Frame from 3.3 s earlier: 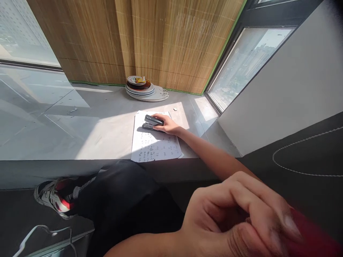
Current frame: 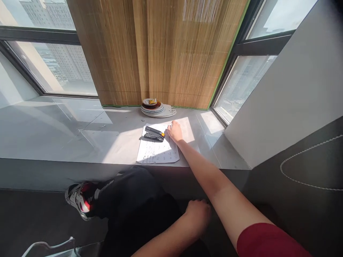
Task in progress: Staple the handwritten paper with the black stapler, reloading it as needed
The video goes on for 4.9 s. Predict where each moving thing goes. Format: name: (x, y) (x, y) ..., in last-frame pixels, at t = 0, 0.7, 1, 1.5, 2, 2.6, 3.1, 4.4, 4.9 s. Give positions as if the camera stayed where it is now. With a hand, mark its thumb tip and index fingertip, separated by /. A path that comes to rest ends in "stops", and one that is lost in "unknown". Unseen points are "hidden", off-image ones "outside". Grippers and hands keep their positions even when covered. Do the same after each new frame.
left hand: (203, 223)/(207, 216) (211, 219)/(213, 214) (208, 217)/(210, 211) (181, 149)/(176, 157) (137, 129)/(141, 136) (137, 133)/(142, 132) (129, 130)/(139, 128) (136, 129)/(136, 125) (152, 133)/(152, 127)

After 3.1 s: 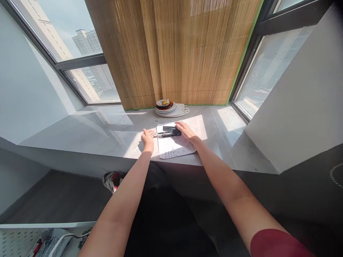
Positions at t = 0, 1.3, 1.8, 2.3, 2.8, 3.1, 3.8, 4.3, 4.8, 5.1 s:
left hand: (143, 130)/(152, 128) (149, 129)/(150, 125) (164, 132)/(163, 126) (164, 132)/(164, 126) (164, 132)/(164, 126) (164, 132)/(163, 127) (154, 121)/(156, 120) (155, 121)/(159, 119) (158, 121)/(159, 121) (159, 119)/(160, 119)
right hand: (175, 127)/(172, 126) (169, 133)/(171, 130) (166, 130)/(165, 131) (166, 130)/(165, 131) (166, 129)/(165, 131) (163, 130)/(165, 132) (189, 125)/(189, 123) (181, 124)/(179, 124) (179, 128)/(182, 131) (179, 128)/(178, 131)

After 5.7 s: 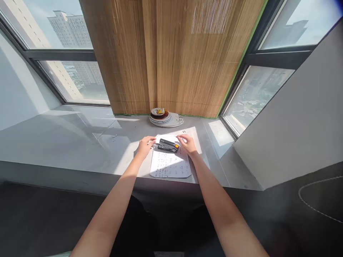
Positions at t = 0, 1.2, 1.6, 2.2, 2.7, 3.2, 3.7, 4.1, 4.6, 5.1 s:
small strip of staples: (155, 141) (154, 141) (154, 143) (158, 146) (153, 142) (155, 147) (157, 147) (157, 146) hidden hidden
left hand: (154, 140)/(156, 140) (156, 150)/(157, 139) (157, 149)/(158, 142) (158, 149)/(161, 148) (153, 144)/(154, 144) (153, 147)/(159, 146) stops
right hand: (176, 137)/(175, 139) (171, 148)/(170, 144) stops

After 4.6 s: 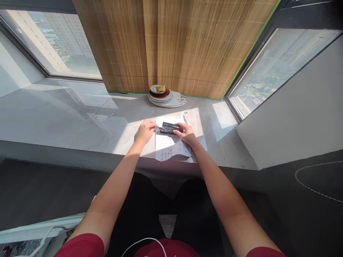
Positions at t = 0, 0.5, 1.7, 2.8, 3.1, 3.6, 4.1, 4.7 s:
black stapler: (170, 128) (169, 128) (168, 128) (170, 128) (167, 135) (186, 122) (195, 131) (190, 126)
handwritten paper: (173, 140) (173, 140) (173, 140) (173, 140) (173, 140) (167, 137) (166, 136) (171, 141)
left hand: (153, 128)/(159, 129) (153, 127)/(160, 128) (155, 124)/(160, 124) (158, 130)/(158, 125) (162, 138)/(163, 129) (162, 133)/(163, 132) (175, 143)/(177, 136) (186, 155)/(190, 144)
right hand: (173, 130)/(173, 127) (173, 130)/(173, 126) (172, 130)/(172, 127) (173, 130)/(173, 125) (171, 136)/(169, 132) (192, 125)/(190, 121) (198, 133)/(195, 129) (195, 127)/(187, 120)

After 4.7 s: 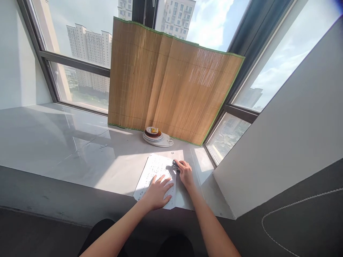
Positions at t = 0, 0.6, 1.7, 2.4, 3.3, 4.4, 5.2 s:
black stapler: (176, 166) (176, 159) (183, 159) (164, 164) (171, 168) stops
left hand: (171, 197)/(175, 185) (172, 197)/(175, 185) (171, 197)/(174, 185) (155, 175)/(157, 176) (119, 163)/(117, 159) (103, 161)/(109, 157) (138, 177)/(146, 171)
right hand: (181, 168)/(174, 160) (181, 162)/(174, 156) (185, 163)/(183, 154) (164, 168)/(161, 161) (174, 160)/(171, 156) (138, 154)/(134, 147) (162, 155)/(158, 153)

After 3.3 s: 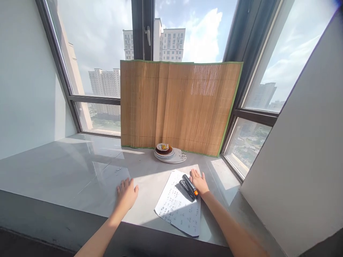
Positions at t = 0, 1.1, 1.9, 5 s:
black stapler: (189, 187) (189, 187) (189, 187) (168, 194)
left hand: (135, 186)/(133, 182) (120, 185)/(124, 180) (154, 201)/(162, 193) unknown
right hand: (191, 177)/(187, 173) (152, 174)/(148, 167) (177, 173)/(173, 171) (163, 201)/(160, 202)

